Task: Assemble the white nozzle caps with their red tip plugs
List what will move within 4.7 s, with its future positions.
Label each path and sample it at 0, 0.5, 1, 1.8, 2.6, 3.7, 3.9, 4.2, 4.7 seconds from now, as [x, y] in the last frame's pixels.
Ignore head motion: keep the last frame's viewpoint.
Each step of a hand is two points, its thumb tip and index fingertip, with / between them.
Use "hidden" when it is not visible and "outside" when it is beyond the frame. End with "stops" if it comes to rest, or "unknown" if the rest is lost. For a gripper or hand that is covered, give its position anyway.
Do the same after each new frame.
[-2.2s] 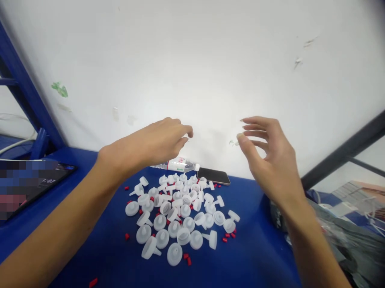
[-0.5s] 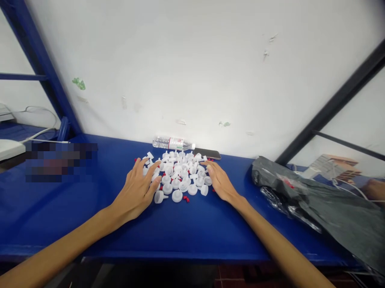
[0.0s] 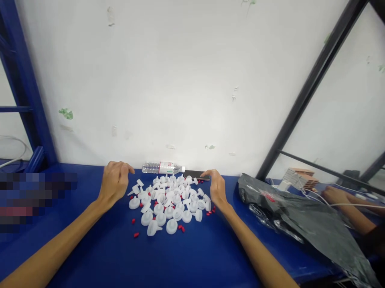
white nozzle cap: [187, 216] [187, 216] [187, 216] [187, 216] [187, 216] [187, 216] [187, 216] [187, 215] [194, 201]
left hand: [130, 162]/[134, 173] [128, 169]/[123, 179] [123, 168]/[119, 179] [123, 167]/[120, 181] [122, 168]/[121, 182] [124, 168]/[121, 182] [124, 168]/[121, 181] [125, 168]/[121, 182] [132, 189]/[130, 197]
right hand: [203, 174]/[204, 170] [210, 176]/[211, 172] [205, 179]/[206, 178] [202, 179]/[198, 182] [206, 178]/[195, 186] [189, 193]/[192, 200] [182, 210]/[187, 210] [182, 208]/[188, 212] [193, 192]/[197, 200]

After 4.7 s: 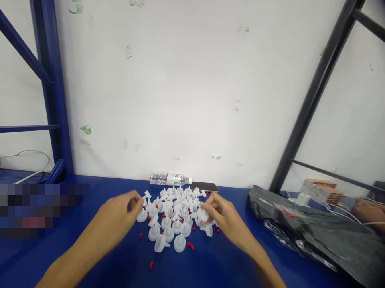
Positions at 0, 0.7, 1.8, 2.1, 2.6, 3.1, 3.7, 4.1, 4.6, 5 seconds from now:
white nozzle cap: [203, 214] [182, 259] [126, 190] [118, 180] [115, 189] stops
white nozzle cap: [160, 243] [160, 243] [160, 243] [160, 243] [160, 243] [160, 246] [188, 216] [206, 208] [201, 211] [192, 206]
red tip plug: [141, 235] hidden hidden hidden [115, 184] stops
red tip plug: [132, 201] [132, 201] [132, 201] [132, 201] [132, 201] [132, 201] [160, 203] [191, 204] [194, 210] [189, 200]
left hand: [142, 200]/[139, 209] [166, 240]/[163, 248] unknown
right hand: [202, 203]/[206, 213] [168, 249]/[170, 230] [190, 226]/[178, 214] [203, 220]/[187, 221] [186, 225]/[180, 225] [164, 259]/[152, 243] [188, 221]/[186, 205] [203, 209]/[206, 200] [200, 212]/[200, 202] [196, 213]/[198, 203]

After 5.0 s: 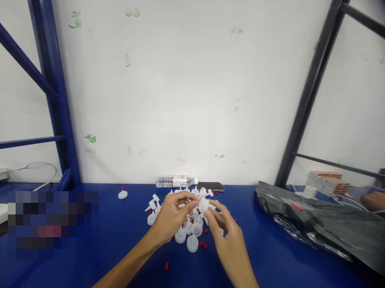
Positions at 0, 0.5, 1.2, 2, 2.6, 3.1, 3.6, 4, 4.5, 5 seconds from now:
white nozzle cap: [203, 206] [137, 196] stops
white nozzle cap: [192, 243] [192, 243] [193, 243] [183, 235] [197, 254] [155, 182] [151, 192] stops
red tip plug: [199, 200] hidden hidden [139, 189] stops
red tip plug: [167, 266] [167, 266] [167, 266] [175, 236] hidden hidden hidden hidden hidden [153, 187]
left hand: [198, 198]/[198, 201] [141, 192]/[137, 190] [143, 181]/[141, 179] [173, 245]/[173, 244] unknown
right hand: [207, 212]/[208, 203] [204, 220]/[205, 201] [189, 237]/[182, 224] [188, 231]/[187, 231] [187, 234]/[186, 227] [204, 216]/[198, 206] [205, 215]/[198, 206] [205, 215]/[197, 209] [205, 215]/[198, 209] [211, 221]/[206, 209]

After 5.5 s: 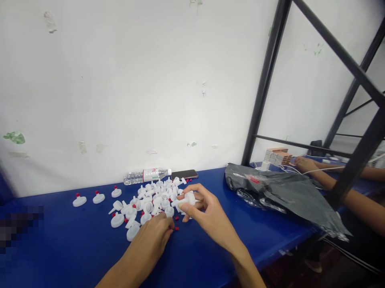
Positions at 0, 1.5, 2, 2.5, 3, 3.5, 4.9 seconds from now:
white nozzle cap: [189, 199] [80, 193] [74, 212] stops
white nozzle cap: hidden [162, 219] [162, 219] [162, 219] [163, 219] [183, 194] [176, 205]
red tip plug: [174, 228] hidden hidden hidden [71, 205] stops
left hand: [168, 229]/[173, 233] [81, 186]/[79, 188] [76, 201]/[77, 208] [90, 191]/[88, 193] [136, 226]/[128, 237] [168, 204]/[168, 215] unknown
right hand: [179, 204]/[183, 196] [166, 205]/[158, 202] [171, 202]/[161, 200] [168, 221]/[164, 214] [169, 213]/[165, 216] [177, 199]/[178, 188] [172, 210]/[172, 195]

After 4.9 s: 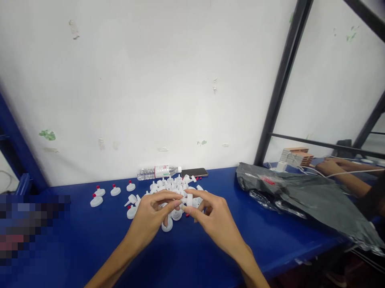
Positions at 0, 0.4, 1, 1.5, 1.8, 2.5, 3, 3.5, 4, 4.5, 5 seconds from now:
white nozzle cap: [189, 202] [145, 202] [107, 202] [108, 200] [108, 200] [108, 200] [108, 200] [108, 200] [108, 200] [108, 200] hidden
white nozzle cap: [137, 226] [137, 226] [137, 226] [137, 226] [137, 210] [158, 209] [167, 205] [166, 207] [161, 213] [157, 219] [126, 184]
red tip plug: hidden [154, 227] [154, 227] [154, 227] [154, 227] [154, 227] [154, 227] [156, 227] [155, 197] [167, 211] hidden
right hand: [184, 206]/[183, 191] [180, 199]/[183, 183] [183, 198]/[180, 192] [182, 200]/[178, 196] [184, 199]/[180, 200] [164, 225]/[162, 204] [170, 216]/[171, 202] [172, 214]/[173, 201] [168, 221]/[168, 208] [166, 229]/[164, 215] [172, 212]/[170, 204]

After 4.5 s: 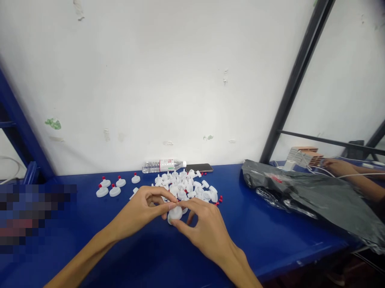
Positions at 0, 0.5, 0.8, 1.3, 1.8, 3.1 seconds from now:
white nozzle cap: [175, 213] [141, 173] [124, 185] [128, 187] hidden hidden
left hand: [178, 203]/[177, 205] [143, 171]/[141, 171] [127, 180]/[128, 180] [130, 181]/[128, 181] [139, 180]/[136, 180] [140, 189]/[137, 188]
right hand: [173, 222]/[170, 208] [180, 206]/[177, 197] [182, 206]/[176, 202] [182, 207]/[176, 208] [181, 208]/[175, 208] [172, 219]/[170, 203]

